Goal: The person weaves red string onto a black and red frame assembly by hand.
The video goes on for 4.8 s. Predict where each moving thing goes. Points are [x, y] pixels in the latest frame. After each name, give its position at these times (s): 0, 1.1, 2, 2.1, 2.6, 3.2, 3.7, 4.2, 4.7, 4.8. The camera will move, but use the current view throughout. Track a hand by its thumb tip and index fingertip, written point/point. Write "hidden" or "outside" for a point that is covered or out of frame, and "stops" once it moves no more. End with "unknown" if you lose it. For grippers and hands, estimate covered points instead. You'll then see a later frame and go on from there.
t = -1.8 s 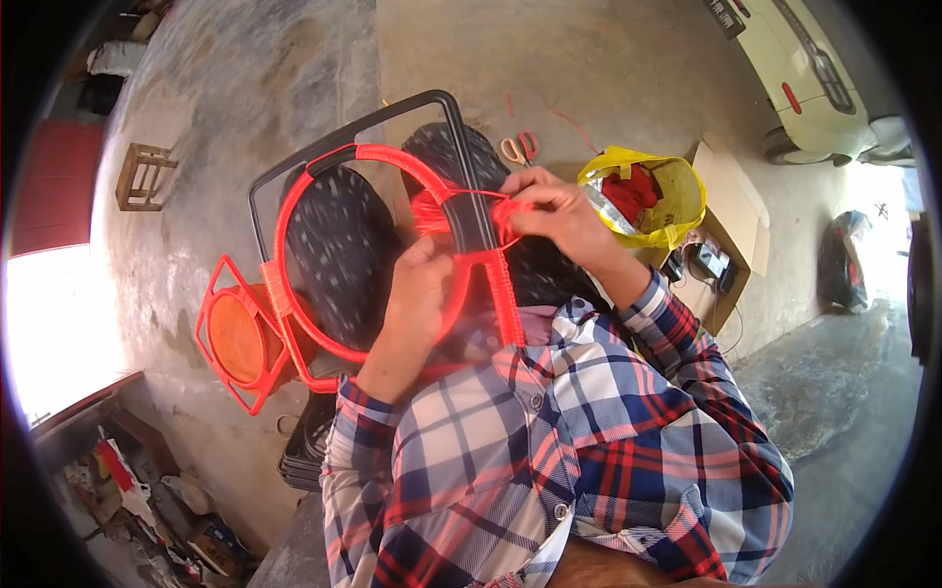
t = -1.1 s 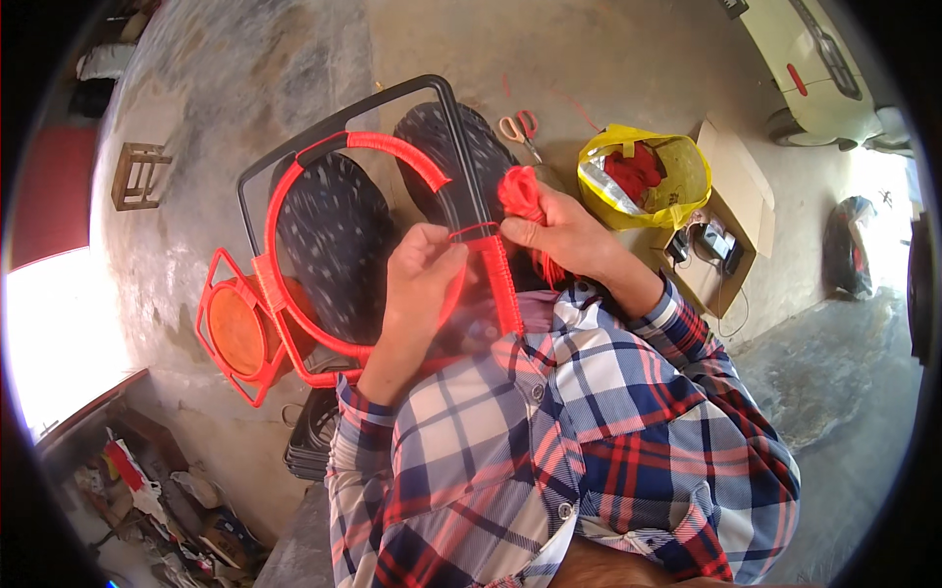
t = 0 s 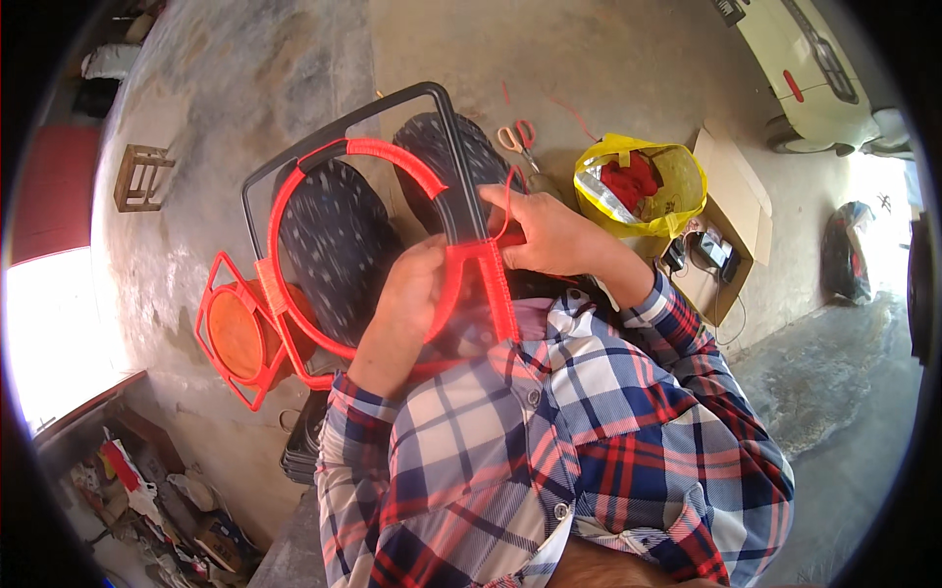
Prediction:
bundle of red string: [508, 243] [636, 171] [567, 215] [562, 207] [457, 185] [624, 200] [516, 205] [738, 165] [509, 240] [512, 251]
left hand: [439, 235]/[459, 229] [430, 226]/[457, 205] [433, 243]/[448, 244] [433, 244]/[451, 241] [430, 250]/[426, 219] [443, 240]/[453, 213] [454, 248]/[458, 244] [426, 227]/[454, 222] [447, 241]/[463, 229] [439, 239]/[450, 229]
right hand: [496, 258]/[478, 206] [647, 129]/[634, 138] [558, 229]/[567, 232] [557, 217]/[565, 216] [471, 203]/[489, 181] [663, 176]/[643, 164] [498, 220]/[501, 209] [741, 132]/[739, 143] [493, 262]/[486, 230] [492, 238]/[482, 198]

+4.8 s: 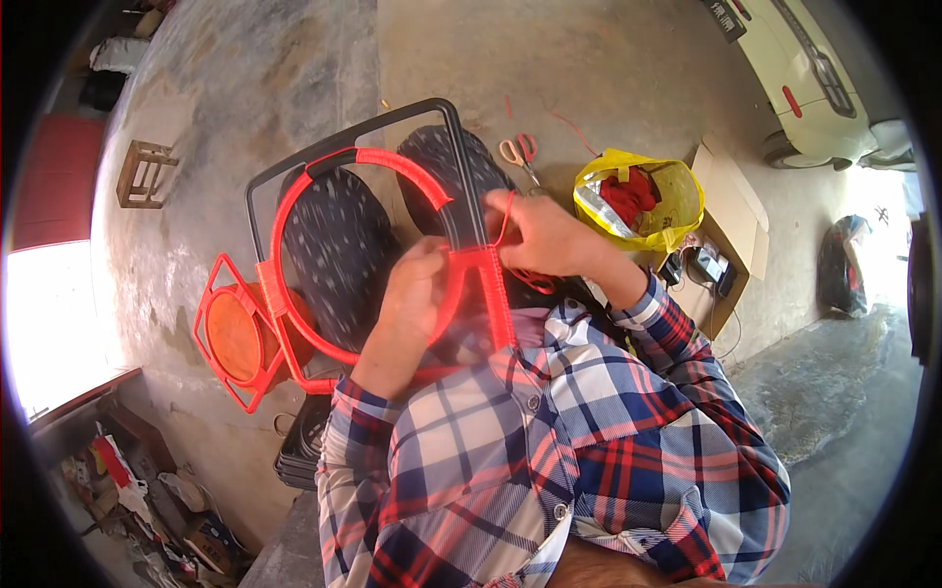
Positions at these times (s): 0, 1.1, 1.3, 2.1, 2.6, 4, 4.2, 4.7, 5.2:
bundle of red string: [515, 262] [591, 197] [553, 224] [589, 200] [426, 197] [592, 188] [758, 183] [518, 247] [471, 209]
left hand: [444, 248]/[455, 238] [428, 232]/[458, 213] [430, 238]/[458, 224] [438, 250]/[444, 250] [434, 257]/[434, 233] [447, 242]/[453, 239] [432, 234]/[451, 226] [442, 237]/[460, 231] [406, 229]/[423, 239]
right hand: [496, 249]/[488, 209] [582, 183]/[570, 184] [543, 234]/[533, 230] [581, 200]/[583, 194] [490, 212]/[499, 185] [600, 184]/[588, 169] [762, 160]/[755, 154] [502, 248]/[479, 201] [505, 217]/[494, 183]

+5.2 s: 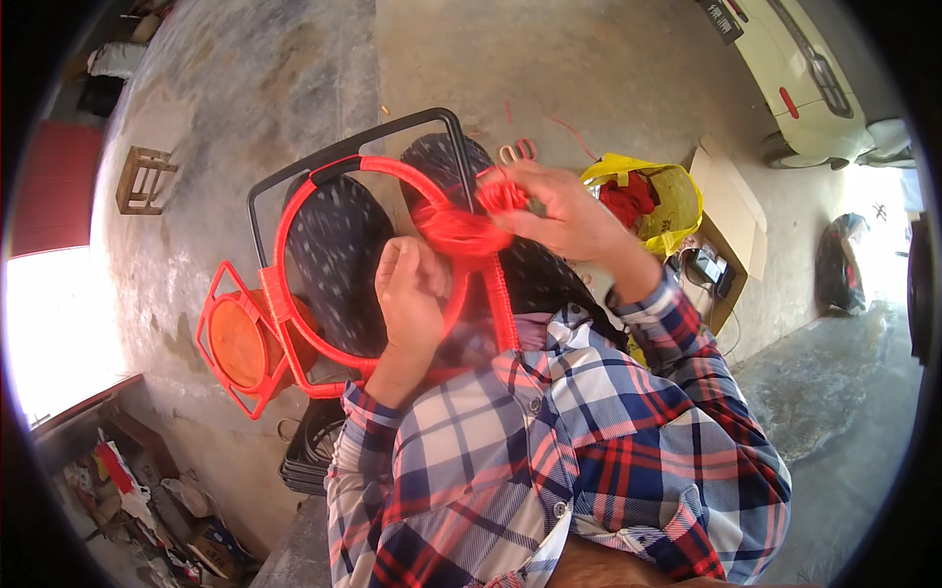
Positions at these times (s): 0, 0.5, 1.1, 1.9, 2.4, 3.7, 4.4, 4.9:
bundle of red string: [471, 220] [649, 180] [578, 239] [438, 197] [531, 211] [505, 241] [690, 194] [505, 267]
left hand: [407, 242]/[425, 251] [432, 241]/[449, 212] [435, 260]/[437, 261] [432, 252]/[426, 232] [448, 261]/[459, 242] [449, 258]/[456, 263] [429, 255]/[444, 249] [432, 261]/[444, 253]
right hand: [505, 227]/[493, 194] [644, 155]/[625, 141] [557, 239]/[566, 251] [483, 204]/[487, 181] [570, 208]/[563, 206] [484, 264]/[483, 256] [694, 161]/[683, 164] [490, 255]/[472, 186]

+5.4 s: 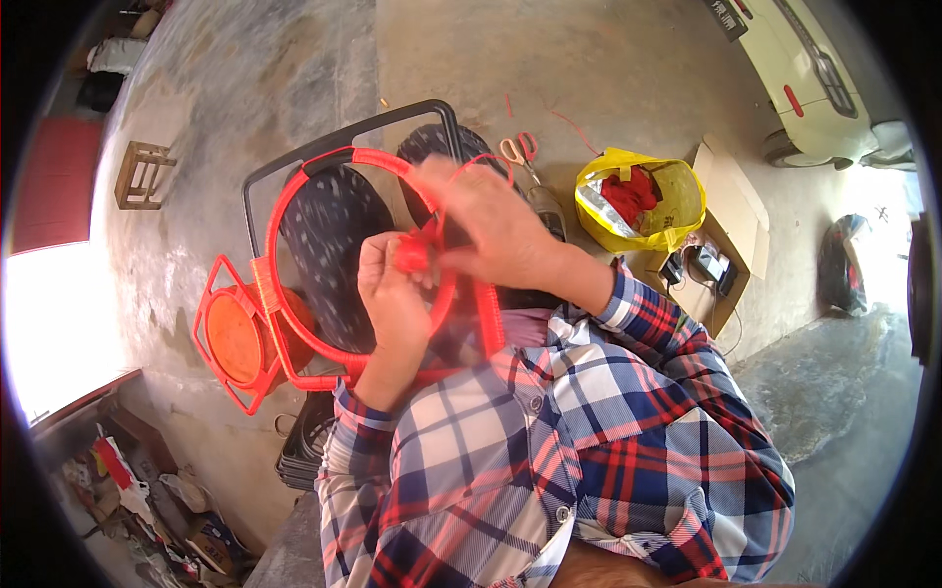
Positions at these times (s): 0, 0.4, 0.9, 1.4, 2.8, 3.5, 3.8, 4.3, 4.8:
bundle of red string: [417, 250] [551, 207] [679, 164] [552, 223] [520, 209] [520, 207] [652, 180] [510, 262] [431, 245]
left hand: [402, 238]/[412, 241] [405, 233]/[417, 222] [427, 231]/[458, 206] [433, 246]/[456, 232] [446, 252]/[453, 228] [451, 255]/[450, 253] [434, 244]/[451, 240] [447, 244]/[459, 231] [416, 238]/[427, 250]
right hand: [450, 247]/[428, 169] [565, 220]/[538, 172] [681, 143]/[678, 146] [536, 232]/[543, 241] [547, 202]/[542, 204] [502, 232]/[497, 210] [655, 155]/[644, 155] [507, 273]/[492, 227] [448, 255]/[437, 218]

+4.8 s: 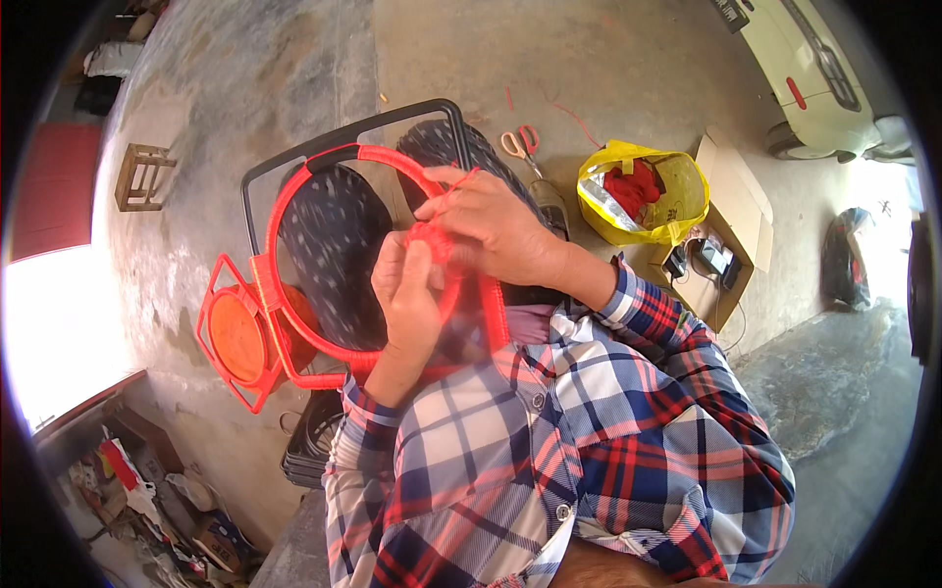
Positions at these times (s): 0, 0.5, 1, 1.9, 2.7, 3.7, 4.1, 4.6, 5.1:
bundle of red string: [430, 244] [676, 150] [583, 207] [578, 210] [505, 212] [670, 162] [525, 269] [437, 235] [640, 167]
left hand: [415, 238]/[426, 249] [418, 223]/[435, 205] [440, 239]/[447, 210] [439, 247]/[442, 249] [447, 249]/[454, 225] [438, 239]/[454, 230] [440, 233]/[456, 221] [409, 233]/[427, 241] [422, 224]/[433, 206]
right hand: [448, 254]/[435, 217] [676, 135]/[667, 137] [560, 213]/[559, 216] [571, 211]/[573, 211] [528, 224]/[521, 205] [673, 142]/[671, 150] [544, 267]/[525, 241] [461, 234]/[450, 190] [666, 122]/[645, 123]

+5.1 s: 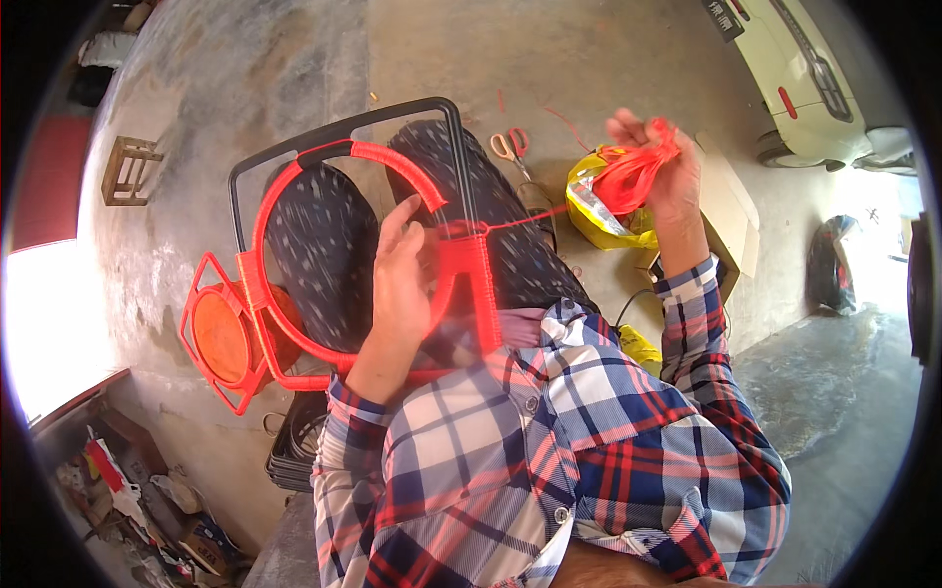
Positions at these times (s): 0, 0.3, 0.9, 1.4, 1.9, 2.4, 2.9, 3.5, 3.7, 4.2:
bundle of red string: [634, 171] [556, 214] [535, 237] [617, 198] [421, 191] [529, 208] [551, 206] [715, 182] [631, 202] [412, 238]
left hand: [413, 224]/[424, 205] [430, 245]/[456, 212] [426, 247]/[448, 237] [426, 245]/[448, 225] [423, 248]/[417, 223] [442, 251]/[453, 227] [442, 240]/[453, 225] [421, 231]/[441, 219] [425, 234]/[440, 216] [392, 227]/[410, 235]
right hand: [662, 126]/[640, 127] [545, 187]/[532, 202] [520, 240]/[525, 251] [634, 168]/[624, 169] [482, 195]/[493, 164] [574, 203]/[572, 202] [535, 198]/[531, 195] [728, 149]/[722, 158] [630, 199]/[611, 192] [476, 213]/[477, 146]

